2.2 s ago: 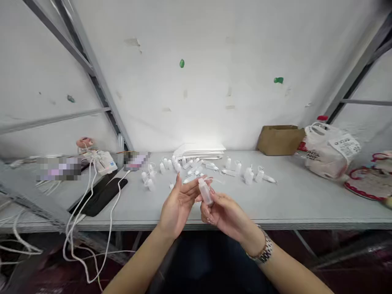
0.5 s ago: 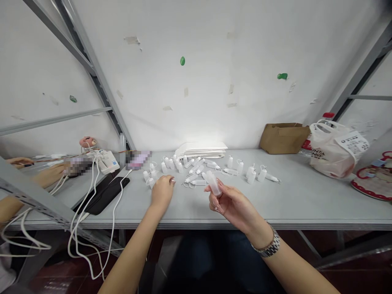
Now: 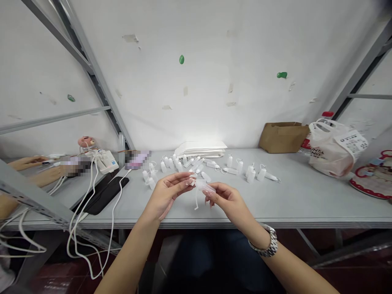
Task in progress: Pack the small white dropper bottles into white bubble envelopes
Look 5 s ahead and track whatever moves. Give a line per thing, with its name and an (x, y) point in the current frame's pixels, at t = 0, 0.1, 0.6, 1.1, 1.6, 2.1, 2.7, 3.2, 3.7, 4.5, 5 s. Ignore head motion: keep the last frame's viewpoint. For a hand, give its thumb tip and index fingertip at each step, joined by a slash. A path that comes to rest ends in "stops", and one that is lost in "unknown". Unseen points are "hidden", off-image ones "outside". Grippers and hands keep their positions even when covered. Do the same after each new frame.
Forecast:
small white dropper bottle: (205, 187) (205, 189) (204, 190) (203, 191) (203, 194) (205, 194) (209, 196) (209, 197) (206, 189) (201, 195) (209, 198)
white dropper cap with tether: (194, 180) (194, 183) (194, 184) (195, 185) (194, 185) (195, 187) (198, 189) (198, 189) (195, 183) (193, 186) (201, 190)
left hand: (190, 181)/(191, 174) (192, 182)/(193, 176) (195, 183)/(196, 179) (196, 183)/(196, 181) (194, 181)/(195, 181) (193, 183)/(195, 181) (198, 187)/(199, 185) (198, 187)/(199, 185) (194, 183)/(196, 181) (194, 183)/(194, 183) (203, 188)/(205, 187)
right hand: (204, 190)/(202, 191) (204, 193)/(202, 192) (204, 196)/(203, 189) (209, 202)/(193, 197) (205, 206)/(196, 187) (209, 203)/(200, 183) (210, 204)/(216, 182) (213, 190)/(201, 184) (206, 192)/(206, 193) (206, 189)/(199, 210) (216, 200)/(208, 192)

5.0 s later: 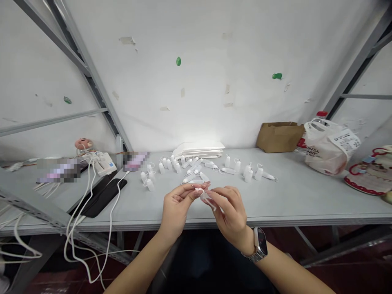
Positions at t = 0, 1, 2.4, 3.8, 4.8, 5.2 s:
small white dropper bottle: (207, 198) (218, 201) (203, 199) (206, 193) (209, 194) (209, 194)
left hand: (201, 188)/(203, 187) (211, 206)/(212, 201) (195, 187)/(196, 184) (184, 178)/(184, 174) (187, 178)/(191, 179) (188, 179)/(196, 182)
right hand: (214, 200)/(206, 192) (222, 184)/(220, 191) (204, 192)/(198, 205) (204, 195)/(202, 198) (206, 200)/(205, 194) (206, 200)/(205, 193)

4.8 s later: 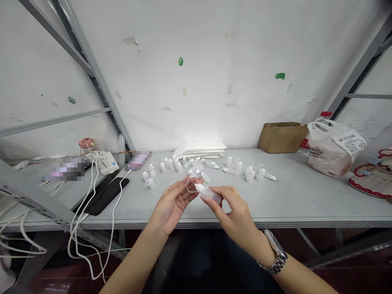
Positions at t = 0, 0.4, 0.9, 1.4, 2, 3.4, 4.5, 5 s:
left hand: (188, 178)/(193, 179) (190, 179)/(197, 182) (194, 184)/(197, 181) (189, 177)/(196, 179) (194, 181)/(197, 182) (165, 167)/(168, 162) (170, 169)/(173, 163) (198, 185)/(173, 156)
right hand: (207, 200)/(206, 194) (207, 200)/(206, 193) (207, 202)/(206, 195) (207, 199)/(206, 193) (207, 198)/(205, 194) (216, 156)/(219, 154) (209, 146)/(208, 148) (209, 171)/(208, 179)

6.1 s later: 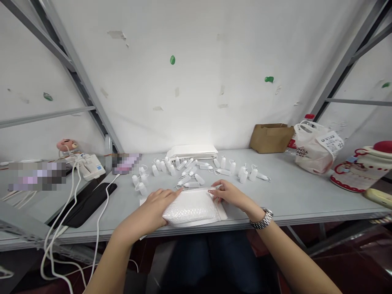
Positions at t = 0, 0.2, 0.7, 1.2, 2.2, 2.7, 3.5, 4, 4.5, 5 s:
white bubble envelope: (186, 208) (183, 206) (180, 199) (180, 208) (185, 205) (183, 207) (182, 207) (185, 205) (184, 208) (185, 209)
small white dropper bottle: (244, 176) (244, 176) (244, 176) (244, 176) (221, 184) hidden hidden hidden hidden hidden
small white dropper bottle: (254, 174) (254, 174) (254, 174) (254, 174) (254, 174) (254, 174) (253, 174) (214, 184) hidden hidden
left hand: (165, 215)/(184, 190) (160, 212)/(181, 187) (162, 208)/(179, 183) (203, 229)/(196, 183) (199, 210)/(196, 187) (196, 209)/(197, 187) (196, 207)/(196, 187) (198, 207)/(198, 187) (199, 206)/(203, 188) (200, 210)/(204, 191)
right hand: (210, 190)/(212, 188) (212, 188)/(216, 190) (211, 185)/(209, 186) (206, 186)/(214, 193) (223, 176)/(223, 183) (210, 191)/(211, 201) (254, 164)/(254, 170) (217, 177)/(217, 182) (211, 189)/(209, 194) (243, 164)/(242, 168)

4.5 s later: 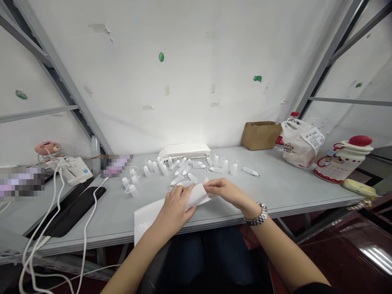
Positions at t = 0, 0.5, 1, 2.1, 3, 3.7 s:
white bubble envelope: (173, 209) (175, 209) (174, 206) (192, 195) (184, 188) (181, 221)
small white dropper bottle: (234, 168) (235, 168) (205, 184) hidden hidden hidden
left hand: (192, 205)/(196, 187) (194, 209)/(197, 189) (194, 203)/(193, 184) (199, 200)/(185, 169) (189, 187)/(190, 182) (188, 186)/(193, 188)
right hand: (204, 188)/(201, 193) (234, 161)/(233, 165) (209, 180)/(211, 185) (204, 173)/(211, 182) (186, 168)/(185, 169) (195, 176)/(184, 168)

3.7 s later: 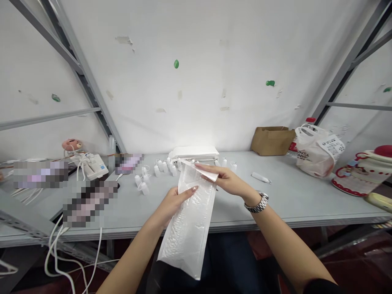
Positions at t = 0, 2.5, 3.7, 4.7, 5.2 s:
white bubble envelope: (190, 220) (233, 152) stops
white bubble envelope: (195, 151) (195, 151) (192, 144) (216, 205) (216, 206)
left hand: (198, 187)/(202, 190) (179, 175)/(180, 173) (182, 177)/(184, 175) (146, 180)/(140, 179) (149, 180)/(148, 182)
right hand: (206, 178)/(194, 169) (249, 148)/(252, 147) (211, 142)/(208, 142) (200, 206)/(199, 199) (202, 199)/(199, 199)

